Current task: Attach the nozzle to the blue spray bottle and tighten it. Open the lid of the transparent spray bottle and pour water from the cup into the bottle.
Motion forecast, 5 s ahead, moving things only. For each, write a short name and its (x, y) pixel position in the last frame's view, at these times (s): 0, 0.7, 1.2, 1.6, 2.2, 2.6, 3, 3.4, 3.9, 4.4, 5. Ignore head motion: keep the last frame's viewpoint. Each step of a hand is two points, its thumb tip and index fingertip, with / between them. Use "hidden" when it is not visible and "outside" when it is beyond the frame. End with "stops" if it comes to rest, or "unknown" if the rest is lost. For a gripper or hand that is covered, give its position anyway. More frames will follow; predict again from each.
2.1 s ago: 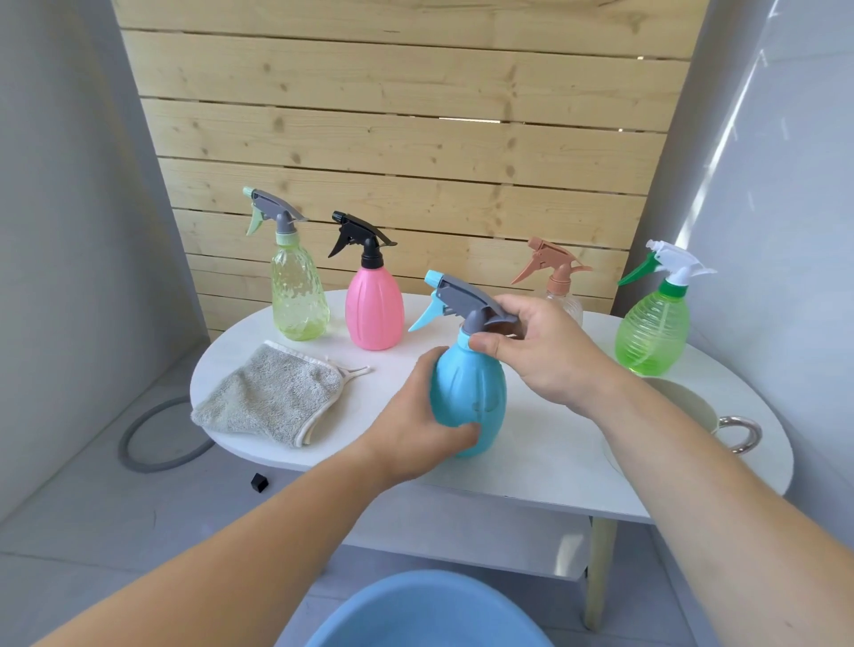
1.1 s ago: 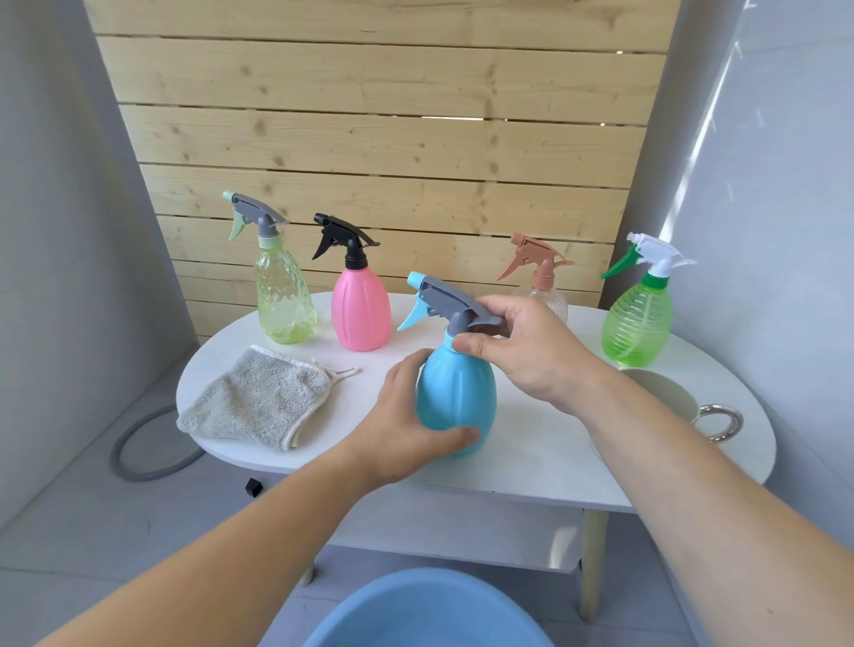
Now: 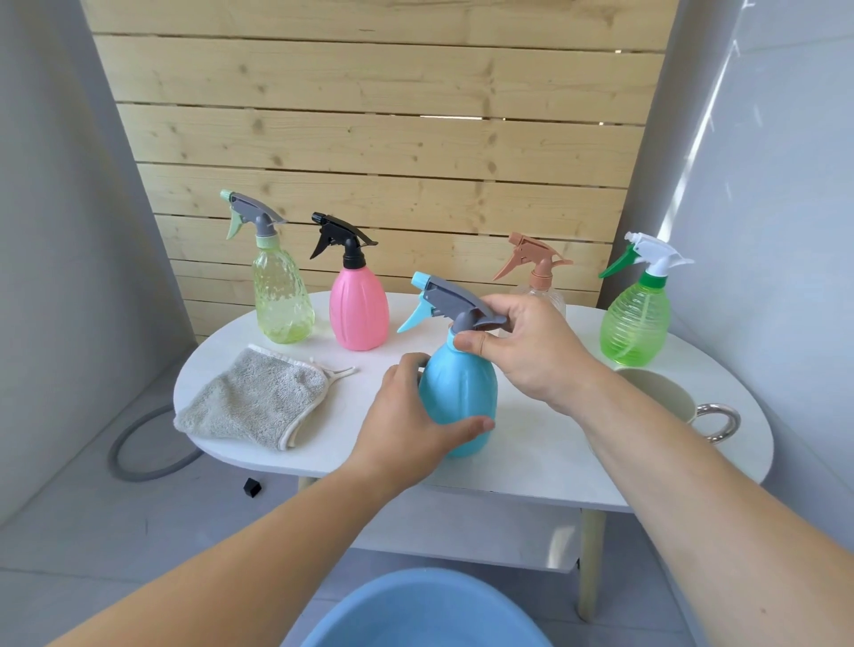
blue spray bottle with grey nozzle: (458, 384) (453, 356) (453, 303) stops
transparent ribbed bottle: (550, 303) (550, 303) (550, 303) (550, 303) (545, 308) (554, 310) (531, 413) outside outside outside (363, 613)
salmon-brown spray nozzle: (534, 255) (534, 255) (534, 255) (534, 255) (536, 252) (545, 236) (515, 287) (487, 344) (488, 395) (503, 417) (577, 347)
left hand: (494, 424)/(439, 361) (460, 401)/(438, 339) (463, 335)/(443, 293) (460, 331)/(420, 300) (534, 345)/(523, 308) (543, 341)/(514, 289) (543, 449)/(459, 340) (493, 572)/(435, 433) (453, 606)/(441, 479) (460, 620)/(445, 478) (404, 553)/(383, 470)
right hand: (455, 340)/(454, 332) (477, 322)/(472, 348) (493, 275)/(468, 301) (488, 284)/(475, 303) (526, 273)/(534, 276) (538, 257)/(552, 261) (488, 325)/(513, 332) (456, 412)/(482, 402) (462, 460)/(458, 417) (464, 453)/(463, 432) (533, 365)/(553, 367)

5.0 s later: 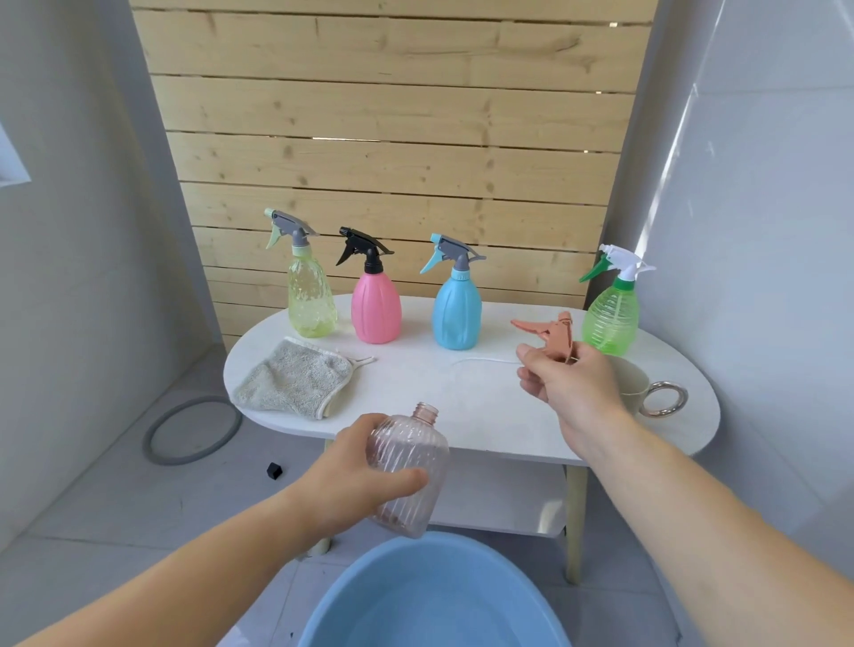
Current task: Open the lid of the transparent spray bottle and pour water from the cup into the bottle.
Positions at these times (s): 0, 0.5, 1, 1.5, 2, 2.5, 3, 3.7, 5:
transparent ribbed bottle: (408, 471) (403, 498) (413, 493) (495, 491) (521, 497) (472, 533) outside outside outside
salmon-brown spray nozzle: (555, 335) (511, 378) (493, 383) stops
cream mug with metal handle: (627, 383) (627, 383) (627, 383) (627, 383) (602, 396) (548, 419) (455, 592) (438, 621) outside
left hand: (424, 474)/(404, 425) (419, 507)/(400, 442) (431, 504)/(410, 438) (513, 506)/(492, 435) (540, 515)/(513, 441) (492, 558)/(466, 474) outside/(374, 589) outside outside
right hand: (520, 347)/(535, 349) (476, 380)/(493, 375) (487, 381)/(504, 390) (640, 349)/(625, 360) (661, 398)/(660, 413) (595, 436)/(617, 474) (492, 577)/(504, 622) outside outside

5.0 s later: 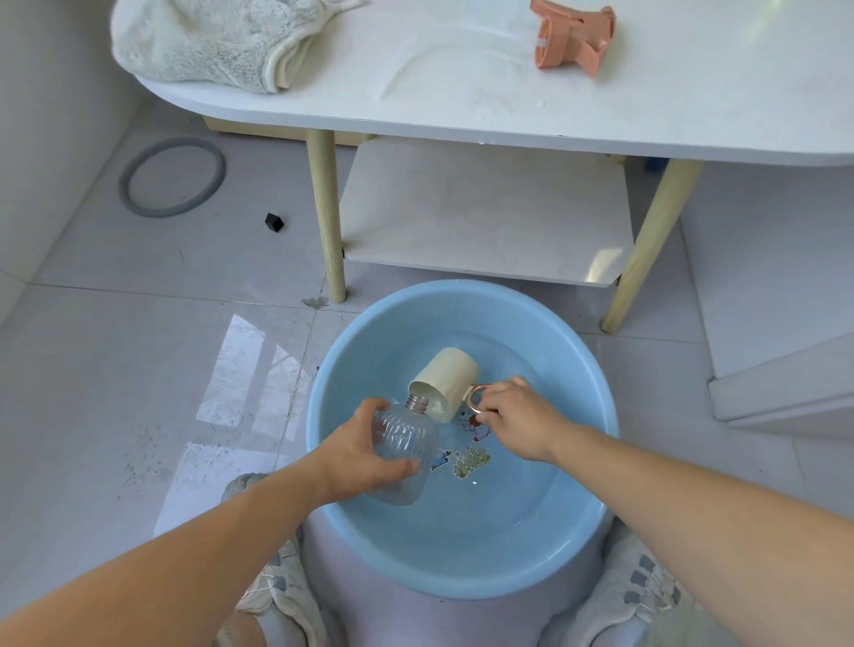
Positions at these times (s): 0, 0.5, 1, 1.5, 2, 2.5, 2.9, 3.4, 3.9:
transparent ribbed bottle: (402, 451) (397, 417) (417, 381) (421, 364) (421, 359) (420, 361) (418, 364) stops
cream mug with metal handle: (444, 383) (443, 335) (471, 276) (468, 259) (471, 255) (471, 241) (469, 232) (459, 223) (442, 242)
left hand: (418, 465)/(393, 406) (415, 449)/(383, 369) (440, 420)/(398, 332) (446, 409)/(403, 313) (445, 401)/(401, 313) (444, 403)/(401, 313) (444, 402)/(400, 316) (447, 416)/(402, 320) (446, 415)/(403, 322)
right hand: (482, 411)/(490, 432) (492, 349)/(482, 367) (549, 290)/(556, 332) (561, 270)/(561, 303) (558, 272)/(556, 308) (554, 268)/(554, 298) (557, 274)/(551, 289) (552, 280)/(548, 293) (540, 302)/(548, 307)

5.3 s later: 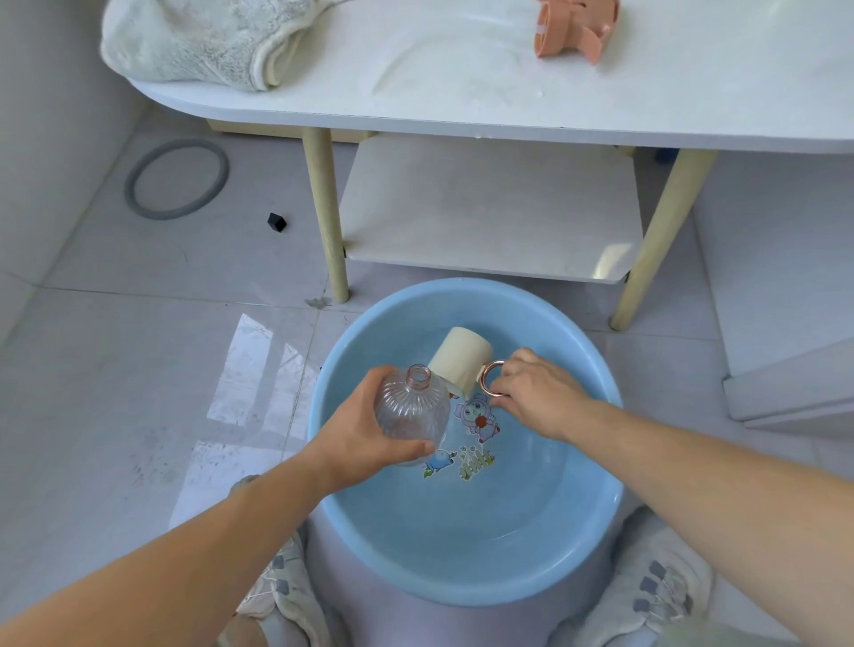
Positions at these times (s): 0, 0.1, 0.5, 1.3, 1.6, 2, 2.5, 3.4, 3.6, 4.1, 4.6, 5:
transparent ribbed bottle: (411, 414) (410, 414) (409, 415) (378, 378) (389, 360) (421, 360) (418, 357) (418, 356) (419, 356) (421, 359) stops
cream mug with metal handle: (459, 362) (460, 362) (459, 362) (447, 357) (474, 286) (472, 244) (471, 251) (469, 242) (468, 236) (467, 229) (461, 221) (450, 216)
left hand: (427, 449)/(403, 379) (428, 449)/(402, 378) (424, 451)/(400, 381) (400, 413)/(366, 341) (414, 398)/(376, 323) (449, 403)/(405, 306) (448, 405)/(408, 306) (446, 399)/(395, 302) (444, 398)/(397, 303) (449, 401)/(401, 306) (448, 407)/(406, 313) (447, 402)/(406, 314)
right hand: (487, 399)/(493, 395) (487, 401)/(492, 396) (487, 403)/(492, 395) (487, 361)/(487, 384) (540, 294)/(541, 327) (580, 260)/(579, 317) (562, 268)/(584, 317) (560, 265)/(557, 302) (559, 265)/(562, 302) (558, 276)/(556, 303) (557, 283)/(557, 294) (552, 290)/(552, 294)

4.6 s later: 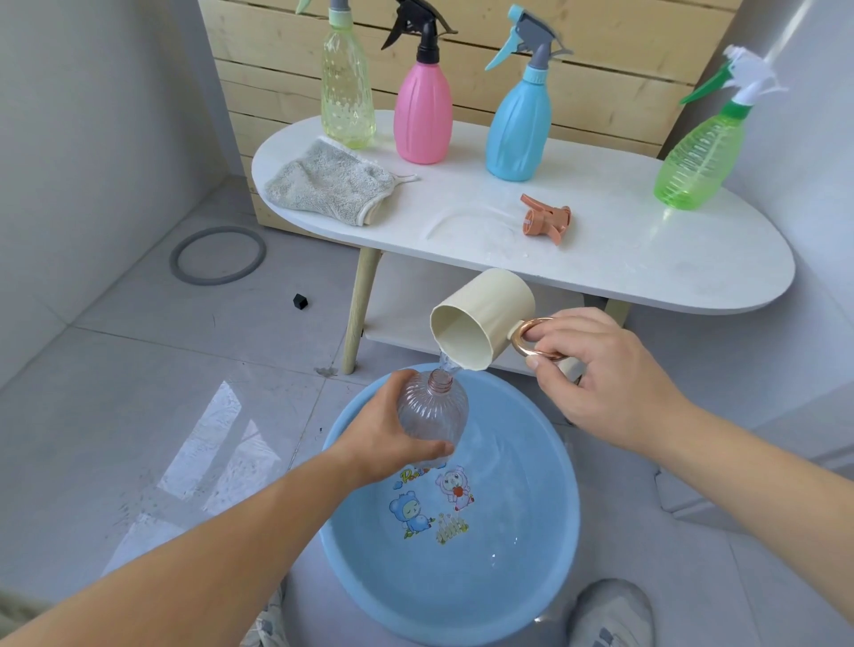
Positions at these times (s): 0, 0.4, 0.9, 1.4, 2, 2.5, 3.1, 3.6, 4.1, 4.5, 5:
transparent ribbed bottle: (432, 415) (433, 416) (429, 421) (412, 458) (401, 470) (403, 469) (385, 440) (402, 426) (439, 416) (437, 408) (440, 405)
cream mug with metal handle: (482, 319) (476, 315) (473, 340) (460, 416) (441, 428) (438, 433) (434, 470) (472, 400) (490, 332) (492, 322) (493, 323)
left hand: (450, 449)/(423, 378) (448, 446)/(422, 379) (448, 453)/(418, 385) (428, 489)/(406, 426) (412, 502)/(398, 443) (415, 501)/(398, 440) (405, 466)/(377, 409) (426, 454)/(391, 392) (462, 451)/(427, 374) (456, 438)/(427, 371) (460, 435)/(428, 368)
right hand: (534, 359)/(533, 368) (531, 363)/(531, 367) (516, 370)/(515, 382) (479, 426)/(492, 445) (469, 461)/(477, 465) (472, 465)/(469, 460) (468, 476)/(484, 491) (524, 407)/(521, 431) (550, 339)/(541, 372) (549, 335)/(559, 374) (545, 338)/(556, 369)

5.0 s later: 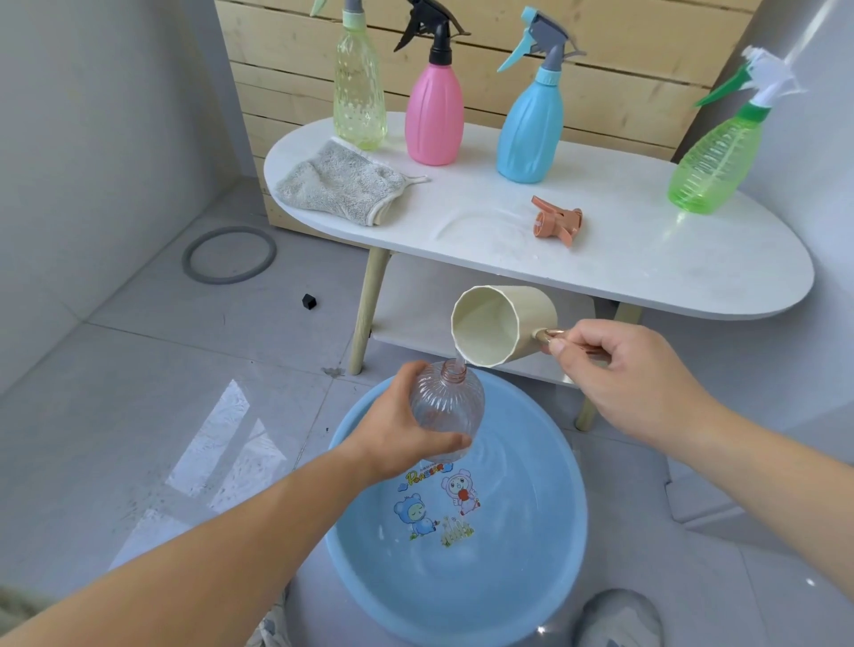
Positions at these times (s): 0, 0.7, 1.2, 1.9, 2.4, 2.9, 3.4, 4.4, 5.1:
transparent ribbed bottle: (447, 407) (447, 407) (447, 409) (446, 411) (446, 415) (425, 445) (413, 477) (407, 481) (395, 457)
cream mug with metal handle: (502, 324) (505, 317) (506, 316) (498, 315) (482, 319) (488, 398) (451, 435) (442, 440) (449, 449)
left hand: (466, 437)/(436, 369) (467, 438)/(436, 370) (466, 440)/(432, 369) (466, 443)/(430, 370) (466, 447)/(431, 373) (445, 480)/(417, 411) (420, 509)/(405, 444) (419, 517)/(403, 451) (406, 490)/(391, 427)
right hand: (555, 340)/(566, 372) (558, 342)/(569, 372) (556, 347)/(574, 374) (548, 356)/(562, 370) (541, 369)/(555, 377) (519, 400)/(528, 429) (473, 470)/(485, 469) (469, 471)/(471, 470) (479, 456)/(479, 477)

